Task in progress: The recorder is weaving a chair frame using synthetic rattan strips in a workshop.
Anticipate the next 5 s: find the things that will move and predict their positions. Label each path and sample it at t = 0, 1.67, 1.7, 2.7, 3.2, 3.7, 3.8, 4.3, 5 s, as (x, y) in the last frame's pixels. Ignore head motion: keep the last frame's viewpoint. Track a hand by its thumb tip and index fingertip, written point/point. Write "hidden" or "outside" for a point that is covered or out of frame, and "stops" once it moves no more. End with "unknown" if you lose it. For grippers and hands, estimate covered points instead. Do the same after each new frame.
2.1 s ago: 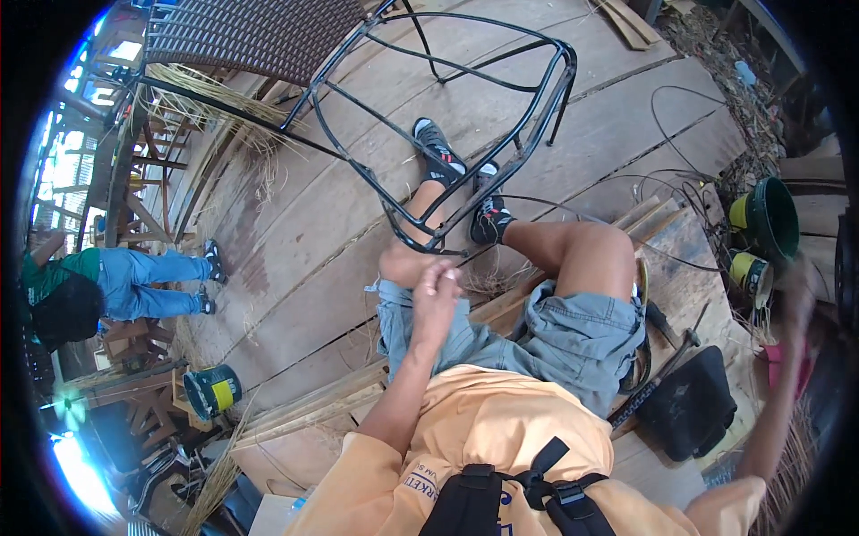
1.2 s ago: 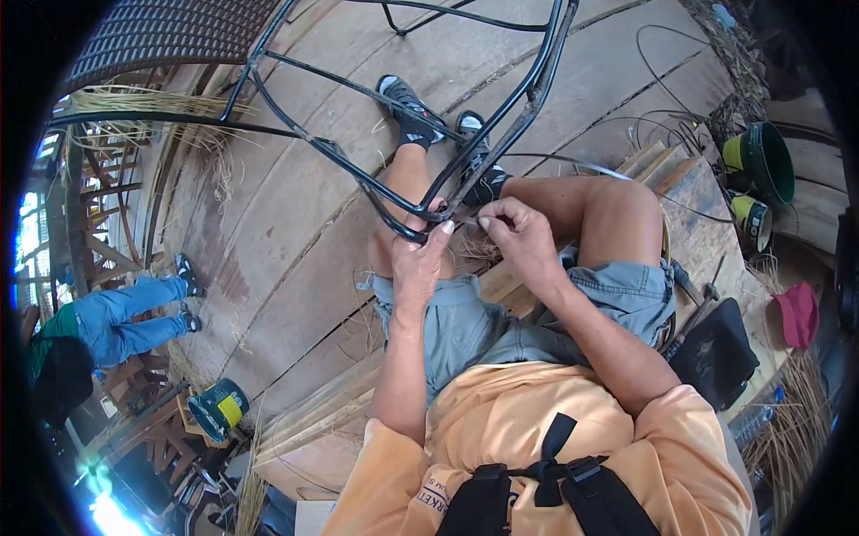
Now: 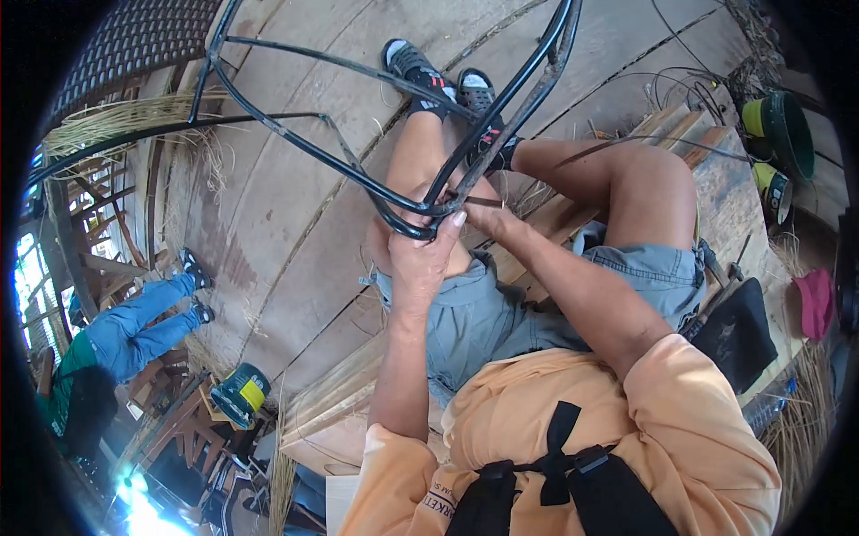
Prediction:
black metal chair frame with woven backrest: (342, 63) (350, 68) (349, 65) (338, 62) (350, 59) (371, 98) (369, 102) (365, 65) (372, 73)
long dark brown synthetic rattan strip: (631, 138) (654, 148) (655, 148) (619, 152) (635, 149) (595, 151) (593, 153) (615, 150) (610, 156)
left hand: (462, 217)/(442, 189) (430, 179)/(449, 176) (436, 164)/(464, 168) (419, 186)/(436, 180) (411, 160)/(432, 163) (442, 146)/(454, 160) (441, 156)/(452, 164) (440, 154)/(446, 159) (452, 185)/(452, 188)
right hand: (441, 174)/(443, 191) (483, 212)/(486, 210) (477, 220)/(480, 216) (497, 190)/(493, 201) (502, 198)/(501, 192) (510, 195)/(502, 191) (506, 191)/(498, 187) (472, 197)/(469, 203) (483, 195)/(484, 204)

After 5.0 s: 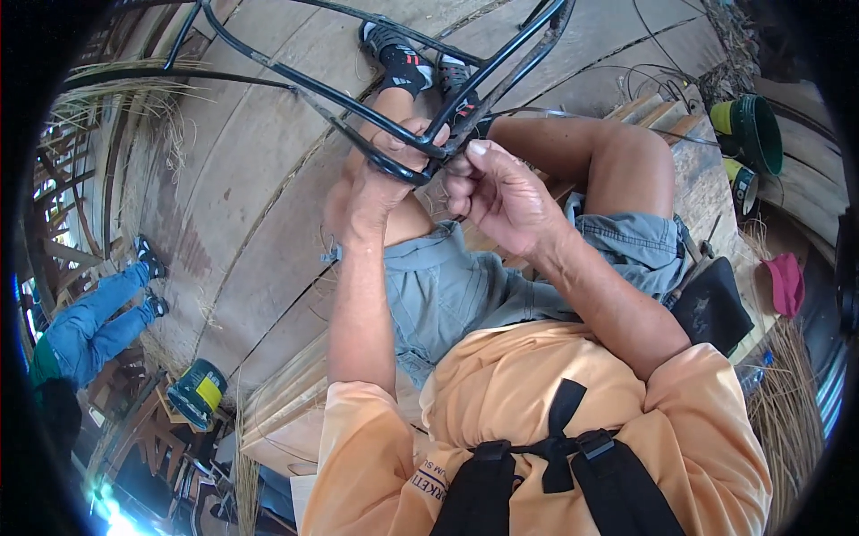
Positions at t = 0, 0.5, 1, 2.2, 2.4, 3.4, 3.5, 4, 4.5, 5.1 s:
black metal chair frame with woven backrest: (365, 27) (363, 40) (364, 36) (389, 57) (384, 52) (359, 20) (351, 21) (335, 15) (323, 19) (329, 23)
long dark brown synthetic rattan strip: (597, 119) (590, 111) (596, 121) (557, 133) (571, 124) (585, 104) (578, 102) (603, 110) (588, 110) (575, 100)
left hand: (434, 143)/(433, 147) (424, 156)/(419, 138) (419, 159)/(415, 138) (414, 169)/(407, 180) (400, 164)/(396, 156) (413, 123)/(419, 110) (410, 125)/(414, 108) (367, 181)/(367, 171) (366, 124)/(379, 97) (404, 138)/(409, 133)
right hand: (471, 148)/(471, 157) (513, 129)/(492, 141) (448, 177)/(443, 171) (448, 165)/(435, 154) (471, 151)/(470, 147) (431, 131)/(421, 132) (426, 132)/(421, 134) (430, 152)/(414, 139) (398, 129)/(396, 141) (415, 152)/(411, 160)

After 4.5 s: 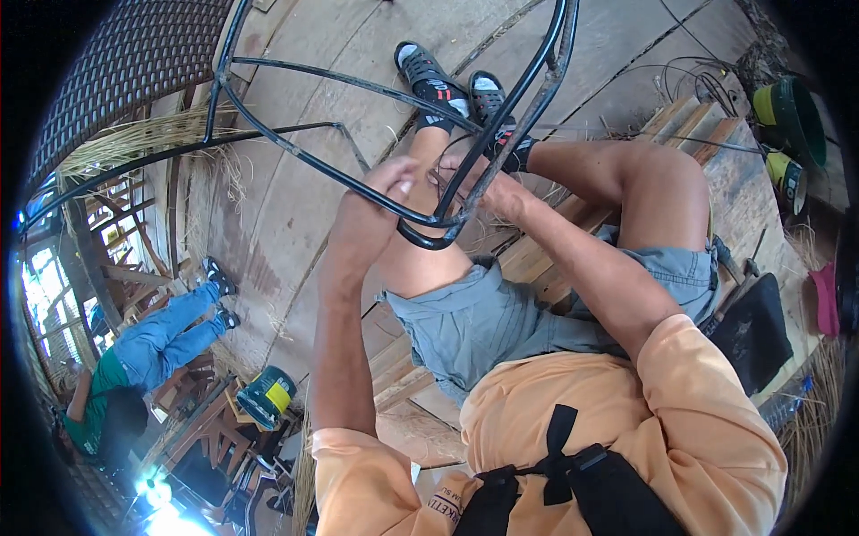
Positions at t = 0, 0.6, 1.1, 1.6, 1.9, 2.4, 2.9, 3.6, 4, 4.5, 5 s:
black metal chair frame with woven backrest: (342, 78) (350, 81) (350, 81) (350, 79) (365, 86) (352, 77) (362, 76) (354, 83) (359, 82) (360, 107) (357, 95)
long dark brown synthetic rattan strip: (617, 134) (602, 126) (604, 125) (614, 120) (625, 127) (600, 138) (615, 150) (599, 141) (593, 128) (657, 196) (558, 208)
left hand: (398, 183)/(406, 156) (437, 188)/(443, 180) (431, 187)/(435, 179) (426, 178)/(431, 166) (425, 163)/(428, 162) (430, 172)/(424, 165) (412, 169)/(418, 170) (415, 168)/(425, 173) (441, 148)/(446, 147) (361, 205)/(341, 197) (490, 202)/(481, 178)
right hand: (434, 176)/(435, 185) (454, 193)/(452, 200) (450, 189)/(450, 186) (443, 163)/(442, 172) (443, 165)/(430, 171) (574, 93)/(558, 94) (504, 179)/(513, 189) (479, 174)/(489, 187) (503, 175)/(512, 181) (541, 236)/(542, 252) (568, 271)/(560, 272)

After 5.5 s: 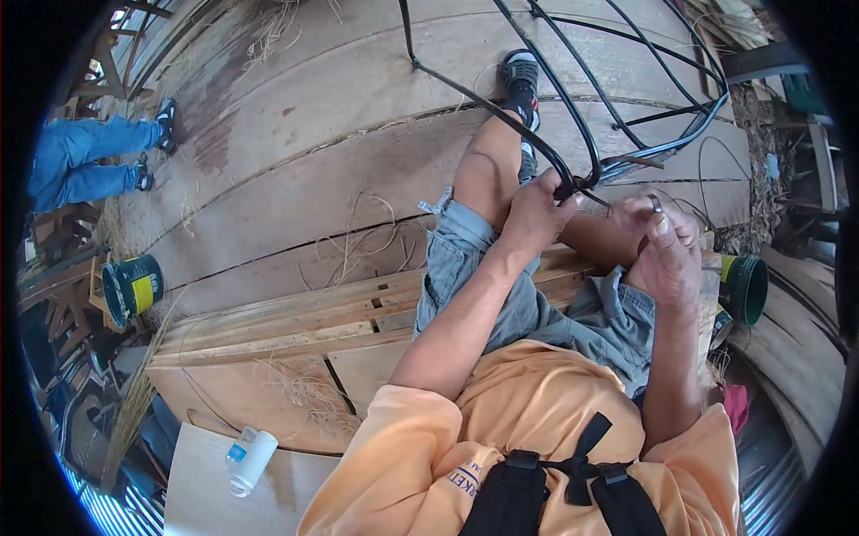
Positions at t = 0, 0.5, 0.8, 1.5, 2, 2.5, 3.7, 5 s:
black metal chair frame with woven backrest: (570, 60) (564, 54) (561, 44) (553, 60) (559, 48) (552, 29) (584, 37) (562, 39)
long dark brown synthetic rattan strip: (644, 204) (605, 233) (606, 243) (664, 312) (675, 314) (685, 322) (678, 304) (689, 300)
left hand: (573, 198)/(565, 183) (564, 194)/(558, 174) (563, 192)/(558, 173) (546, 205)/(536, 186) (582, 222)/(565, 188) (606, 210)/(593, 190) (547, 193)/(557, 211) (561, 144)/(561, 149)
right hand: (653, 223)/(634, 230) (659, 258)/(628, 264) (602, 217)/(598, 199) (563, 195)/(558, 200) (561, 189)/(558, 160) (566, 194)/(556, 182) (567, 202)/(561, 210) (609, 217)/(606, 190)

